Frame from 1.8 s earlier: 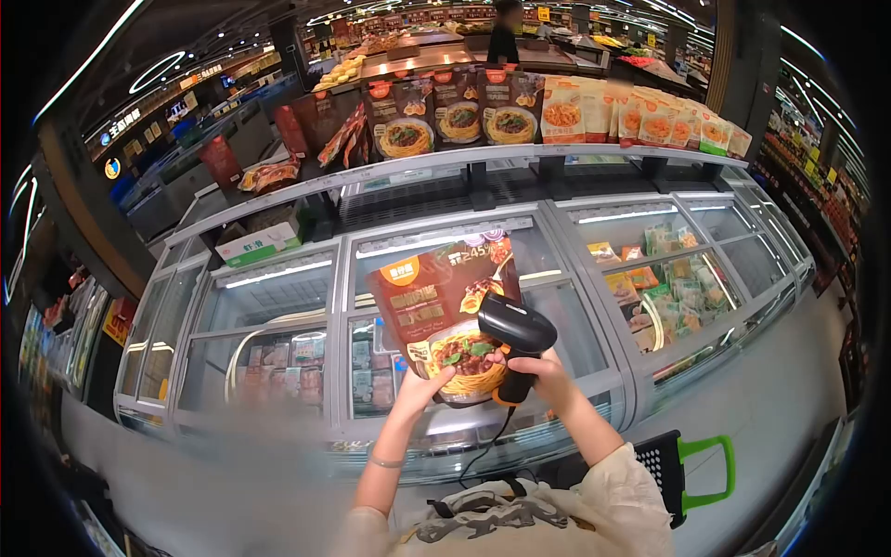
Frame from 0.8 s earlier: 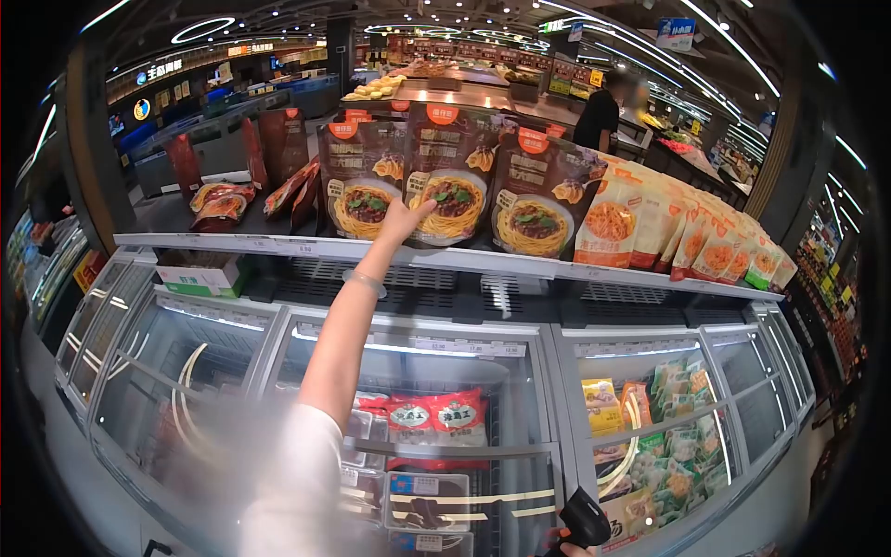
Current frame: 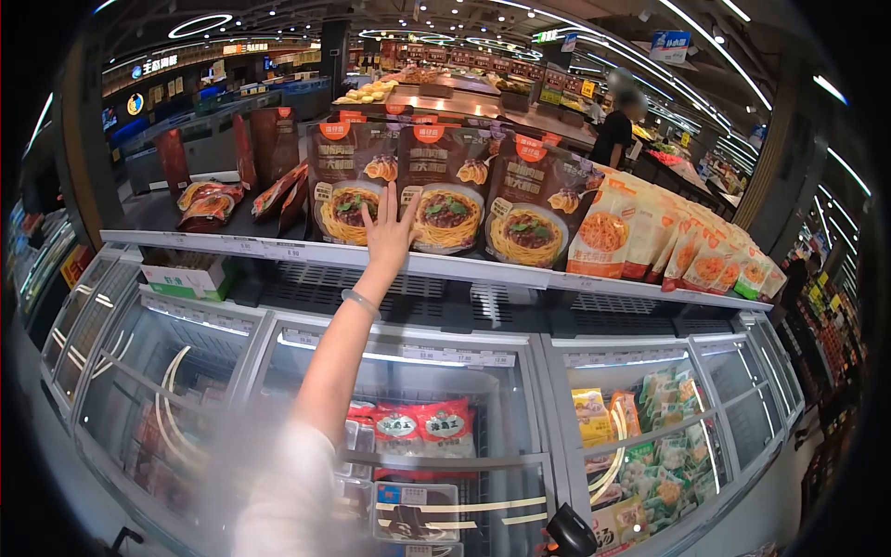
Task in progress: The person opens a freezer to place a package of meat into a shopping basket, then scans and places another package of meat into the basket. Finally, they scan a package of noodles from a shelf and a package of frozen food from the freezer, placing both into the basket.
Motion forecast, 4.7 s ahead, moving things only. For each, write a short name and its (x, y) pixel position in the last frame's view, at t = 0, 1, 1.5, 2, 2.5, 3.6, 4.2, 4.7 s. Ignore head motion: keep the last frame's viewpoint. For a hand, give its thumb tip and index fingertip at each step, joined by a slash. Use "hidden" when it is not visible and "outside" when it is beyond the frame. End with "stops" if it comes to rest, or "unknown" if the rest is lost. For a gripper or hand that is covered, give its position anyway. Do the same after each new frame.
black and orange barcode scanner: (569, 535) outside hidden hidden hidden hidden hidden hidden
left hand: (413, 228)/(417, 193) (207, 550)/(190, 532) outside outside unknown
right hand: outside/(552, 548) outside unknown

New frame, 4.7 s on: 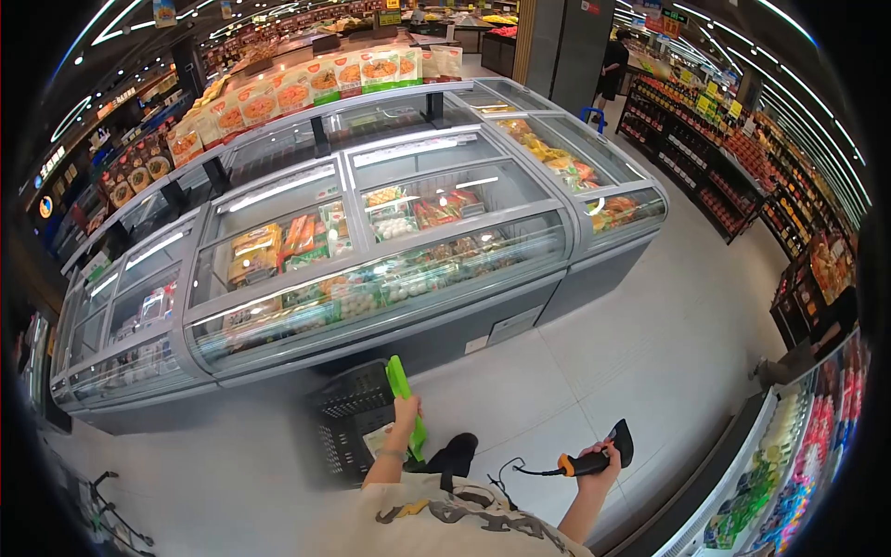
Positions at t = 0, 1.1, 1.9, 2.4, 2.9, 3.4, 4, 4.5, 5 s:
black and orange barcode scanner: (606, 453) (581, 344) (542, 350) (542, 350) hidden hidden (549, 350) (556, 338) (406, 375)
black shopping basket with green handle: (358, 421) (442, 390) stops
cream and green noodle pouch: (380, 440) (380, 440) (380, 440) (380, 440) (450, 407) (452, 415) (428, 388) (367, 366) (257, 323)
left hand: (417, 398)/(415, 400) (534, 340)/(529, 347) (413, 445)/(415, 446) (424, 415)/(427, 418) (440, 412)/(431, 419) (448, 420)/(442, 424) (420, 398)/(420, 397) (343, 380)/(348, 373) (266, 332)/(277, 342)
right hand: (610, 447)/(611, 441) (582, 358)/(571, 341) (535, 362)/(536, 350) (533, 363)/(535, 347) (547, 351)/(546, 358) (529, 359)/(531, 357) (545, 364)/(538, 345) (553, 351)/(552, 339) (397, 380)/(403, 358)

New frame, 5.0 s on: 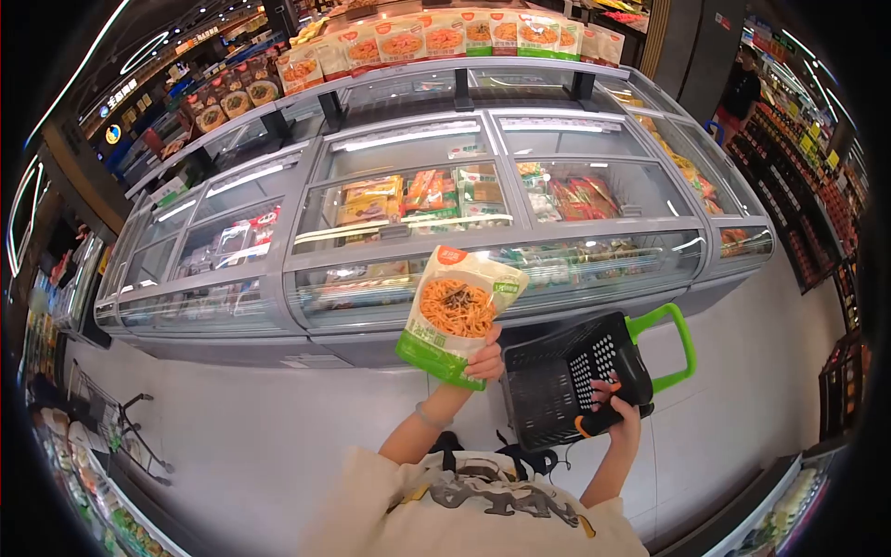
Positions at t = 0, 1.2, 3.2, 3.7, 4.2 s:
black and orange barcode scanner: (620, 394) (498, 192) hidden hidden hidden
cream and green noodle pouch: (458, 315) (450, 206) hidden hidden (484, 34)
left hand: (469, 327)/(487, 344) (423, 217)/(430, 214) unknown
right hand: (614, 400)/(614, 374) (482, 213)/(490, 191) unknown

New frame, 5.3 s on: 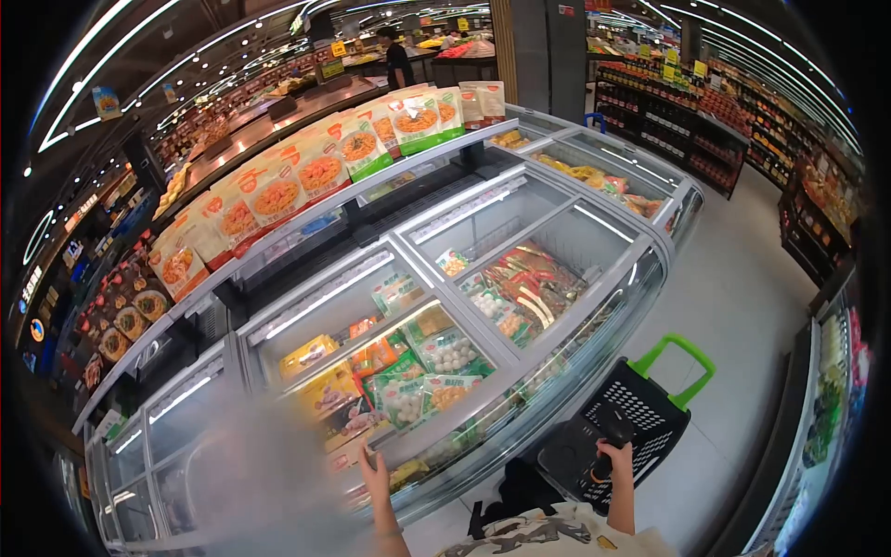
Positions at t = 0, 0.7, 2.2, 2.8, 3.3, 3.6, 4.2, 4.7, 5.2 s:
black and orange barcode scanner: (611, 437) (726, 475) (817, 360) (772, 265) (739, 244) (718, 217) (736, 203) (738, 206) (746, 198)
black shopping basket with green handle: (613, 432) (613, 432) (631, 397) (652, 404) (633, 424) (623, 431) (651, 375) (661, 349) (688, 314)
left hand: (379, 456)/(363, 444) (408, 467)/(387, 460) (694, 341)/(677, 344) (691, 348)/(683, 351) (667, 385)/(664, 395) (649, 393)/(645, 404) (657, 341)/(654, 354) (676, 318)/(676, 329) (690, 291)/(690, 300)
right hand: (602, 444)/(604, 439) (716, 484)/(718, 476) (812, 363)/(813, 361) (771, 271)/(770, 269) (737, 250)/(736, 249) (716, 224)/(716, 223) (733, 209)/(733, 206) (735, 211)/(735, 209) (744, 202)/(744, 200)

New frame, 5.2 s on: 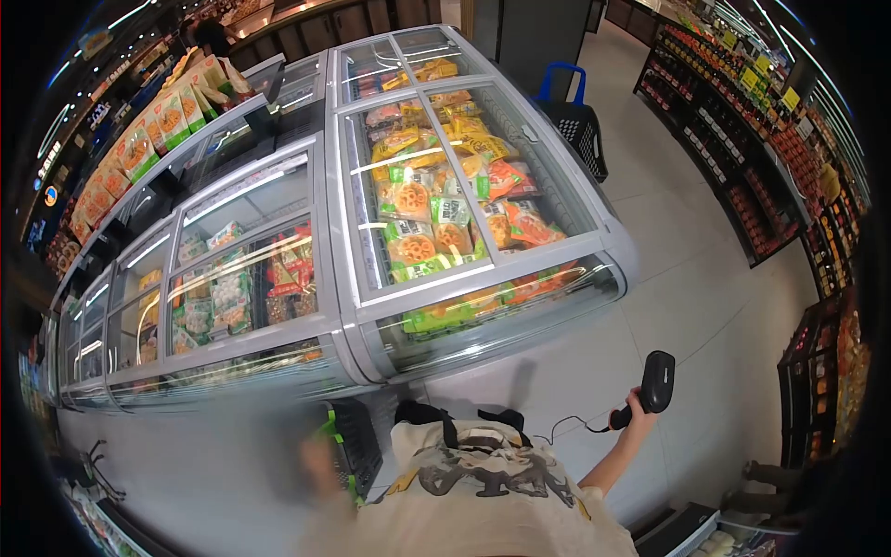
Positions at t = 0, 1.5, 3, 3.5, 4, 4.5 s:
black and orange barcode scanner: (650, 389) (702, 192) (553, 106) (533, 103) (482, 106) (467, 112)
black shopping basket with green handle: (338, 448) (420, 423) (529, 397) (539, 409) stops
sliding glass freezer lid: (459, 185) (459, 185) (459, 185) (477, 179) (432, 186) (425, 189)
left hand: (327, 436)/(316, 444) (513, 383)/(504, 398) (627, 301)/(624, 313) (568, 146)/(556, 141) (529, 191)/(515, 174) (501, 197)/(487, 182)
right hand: (632, 395)/(640, 388) (698, 200)/(697, 195) (557, 106)/(546, 110) (539, 99)/(524, 110) (489, 103)/(476, 121) (474, 108)/(455, 118)

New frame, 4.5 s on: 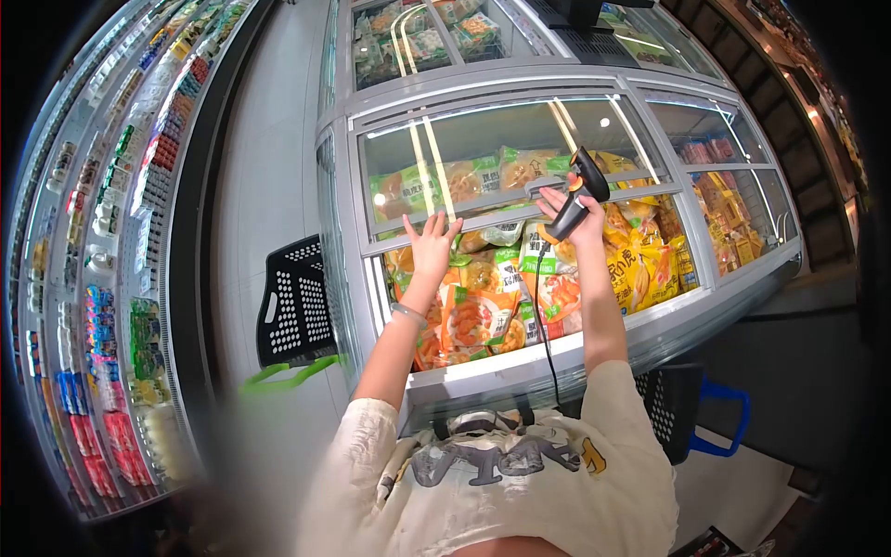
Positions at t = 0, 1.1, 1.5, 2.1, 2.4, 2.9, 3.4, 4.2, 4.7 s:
black and orange barcode scanner: (581, 191) (659, 327) (630, 313) (598, 341) (591, 376) (388, 461) (326, 465) (227, 378) (258, 389)
sliding glass freezer lid: (512, 181) (508, 162) stops
orange bag of frozen chicken wings: (466, 320) (477, 301) (469, 291) (496, 339) (475, 375) (292, 426) (246, 428) (179, 329) (207, 299)
left hand: (438, 241)/(459, 221) (475, 323)/(468, 331) (486, 296)/(478, 299) (430, 329)/(443, 315) (415, 380)/(425, 354) (277, 449)/(285, 411) (232, 445)/(238, 411) (172, 343)/(181, 317) (209, 311)/(212, 291)
right hand: (585, 199)/(568, 176) (655, 352)/(661, 319) (625, 326)/(623, 300) (589, 358)/(585, 323) (563, 400)/(579, 358) (365, 475)/(380, 444) (311, 474)/(321, 450) (218, 386)/(230, 366) (245, 388)/(259, 392)

